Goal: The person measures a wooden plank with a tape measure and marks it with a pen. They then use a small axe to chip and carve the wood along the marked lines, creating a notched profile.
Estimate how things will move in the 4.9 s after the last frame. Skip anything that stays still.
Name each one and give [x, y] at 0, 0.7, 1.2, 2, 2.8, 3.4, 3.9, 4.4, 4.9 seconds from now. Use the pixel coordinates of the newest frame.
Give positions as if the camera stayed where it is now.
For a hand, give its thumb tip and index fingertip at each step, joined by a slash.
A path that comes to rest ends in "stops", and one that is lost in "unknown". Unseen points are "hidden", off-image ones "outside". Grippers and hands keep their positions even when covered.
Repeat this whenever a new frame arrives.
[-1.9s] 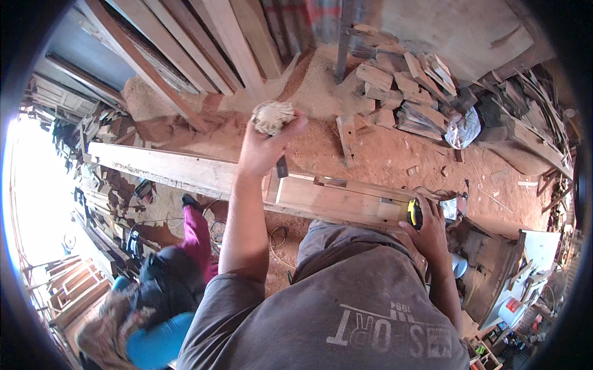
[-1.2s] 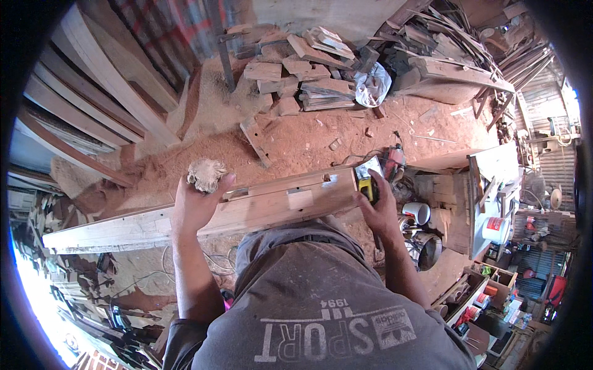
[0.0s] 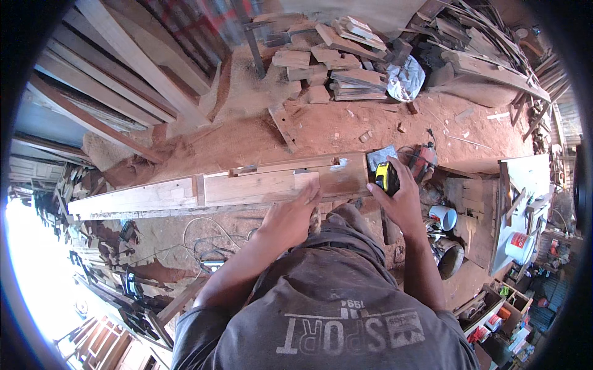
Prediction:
chisel with frayed wooden handle: [314, 220] [261, 199] [232, 199] [192, 172] [184, 172] stops
yellow and black tape measure: [385, 178] [309, 207] [307, 198] [286, 163] [285, 161] [284, 161] [287, 161] [290, 165] [291, 164]
left hand: [305, 225]/[314, 195] [298, 206]/[291, 183] [257, 210]/[240, 188] [208, 176]/[204, 173] [207, 174]/[204, 175] [209, 175]/[206, 176] [209, 175]/[204, 174] [207, 177]/[203, 178] [204, 176]/[203, 178]
right hand: [373, 186]/[391, 158] [294, 226]/[304, 182] [317, 208]/[311, 187] [376, 153]/[376, 147] [378, 149]/[379, 143] [377, 149]/[379, 143] [376, 153]/[379, 145] [373, 159]/[375, 152] [371, 161]/[372, 153]

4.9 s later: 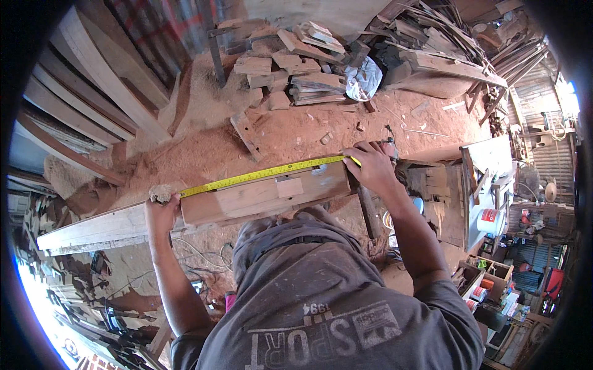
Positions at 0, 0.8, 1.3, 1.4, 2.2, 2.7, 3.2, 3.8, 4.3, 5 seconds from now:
chisel with frayed wooden handle: [161, 194] [169, 191] [162, 194] [161, 195] [142, 197] [138, 209] [138, 211] [143, 214] stops
yellow and black tape measure: [269, 172] [268, 173] [270, 172] [270, 172] [286, 157] [312, 138] [320, 142] [287, 173] [300, 194] [292, 183]
left hand: [177, 194]/[176, 197] [183, 194]/[172, 195] [176, 195]/[175, 195] [175, 195]/[174, 195] [154, 185]/[150, 183] [157, 208]/[147, 189] [153, 229]/[143, 201] [304, 191]/[298, 168] [257, 211]/[247, 212] [243, 192]/[233, 195]
right hand: [348, 162]/[348, 153] [350, 161]/[350, 153] [350, 161]/[348, 152] [349, 161]/[347, 153] [353, 159]/[353, 149] [372, 165]/[373, 160] [370, 164]/[372, 158] [297, 191]/[294, 182] [349, 174]/[347, 171] [344, 175]/[345, 172]

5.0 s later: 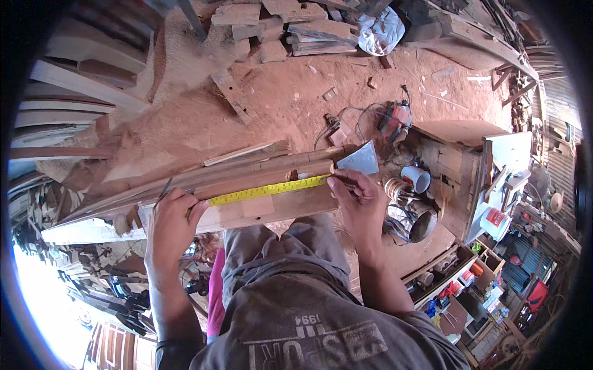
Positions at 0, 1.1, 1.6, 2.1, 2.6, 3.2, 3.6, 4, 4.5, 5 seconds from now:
yellow and black tape measure: [264, 191] [265, 188] [263, 189] [265, 192] [266, 196] [267, 194] [267, 194] [267, 189] [264, 181] [264, 175]
left hand: [205, 203]/[196, 204] [206, 201]/[198, 202] [208, 202]/[199, 204] [209, 203]/[199, 203] [210, 206]/[201, 210] [209, 205]/[200, 210] [212, 204]/[201, 210] [213, 200]/[203, 198] [215, 192]/[205, 189] [212, 190]/[209, 185]
right hand: [334, 182]/[337, 174] [338, 176]/[340, 172] [337, 176]/[340, 172] [339, 181]/[343, 177] [338, 186]/[341, 179] [339, 187]/[341, 182] [338, 184]/[341, 180] [337, 179]/[340, 175] [336, 171]/[341, 163] [343, 160]/[345, 153]

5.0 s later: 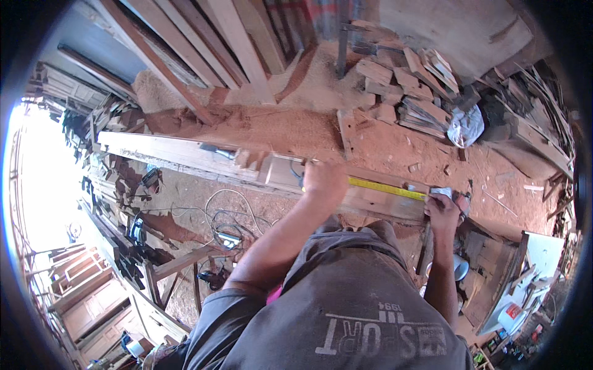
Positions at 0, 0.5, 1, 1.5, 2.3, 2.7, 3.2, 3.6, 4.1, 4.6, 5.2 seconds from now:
yellow and black tape measure: [375, 186] [334, 211] [281, 202] [228, 213] [178, 223] [173, 228] hidden hidden hidden [137, 192] [136, 197]
left hand: [337, 176]/[334, 174] [308, 212]/[305, 212] [278, 213]/[280, 212] [257, 223]/[256, 226] [180, 223]/[183, 225] [171, 227]/[176, 229] [184, 206]/[190, 205] [157, 194]/[161, 195] [148, 188]/[151, 188] [135, 192]/[140, 192] [138, 198]/[137, 194]
right hand: [428, 199]/[429, 196] [375, 210]/[378, 206] [356, 293]/[337, 277] [403, 334]/[354, 333] [103, 248]/[103, 241] [85, 214]/[90, 210] [115, 169]/[116, 165] [126, 150]/[128, 148] [127, 153]/[130, 153] [120, 168]/[124, 167] [143, 179]/[146, 179]

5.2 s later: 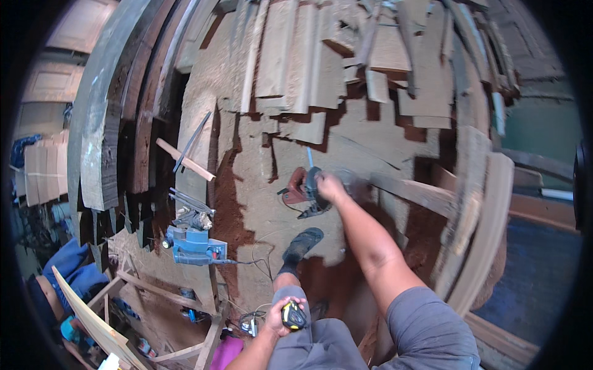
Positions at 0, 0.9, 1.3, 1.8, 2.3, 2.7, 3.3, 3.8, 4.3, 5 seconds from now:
yellow and black tape measure: [294, 316] [296, 303] [331, 352] outside outside outside outside outside stops
white pen: [309, 157] [360, 290] outside outside outside outside outside outside stops
left hand: [288, 299]/[297, 302] [296, 288]/[305, 290] [340, 355]/[341, 349] outside outside outside outside outside stops
right hand: [316, 177]/[316, 177] [354, 289]/[350, 285] [347, 365]/[347, 355] outside outside outside outside outside stops

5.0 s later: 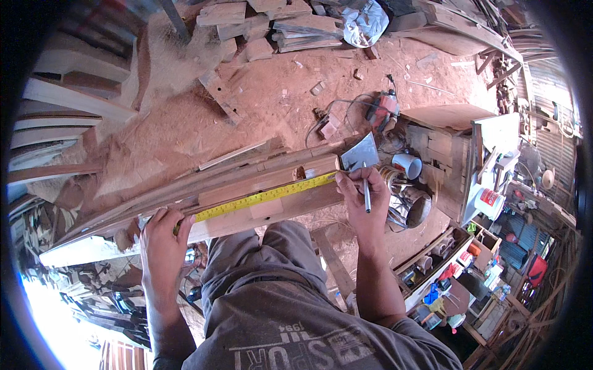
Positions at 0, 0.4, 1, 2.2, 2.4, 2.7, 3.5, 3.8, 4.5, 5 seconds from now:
white pen: [366, 194] [368, 193] [366, 189] [364, 188] [373, 196] [342, 172] [334, 166] [335, 166] [337, 160] [356, 187]
left hand: [190, 218]/[181, 221] [191, 217]/[182, 217] [194, 214]/[186, 211] [196, 211]/[186, 209] stops
right hand: [342, 177]/[348, 179] [342, 174]/[348, 178] [342, 174]/[350, 178] [341, 173]/[350, 175] [354, 169]/[353, 165] [316, 178]/[314, 167] [312, 178]/[317, 168] [312, 177]/[318, 168] [312, 171]/[315, 163] [339, 170]/[345, 158]

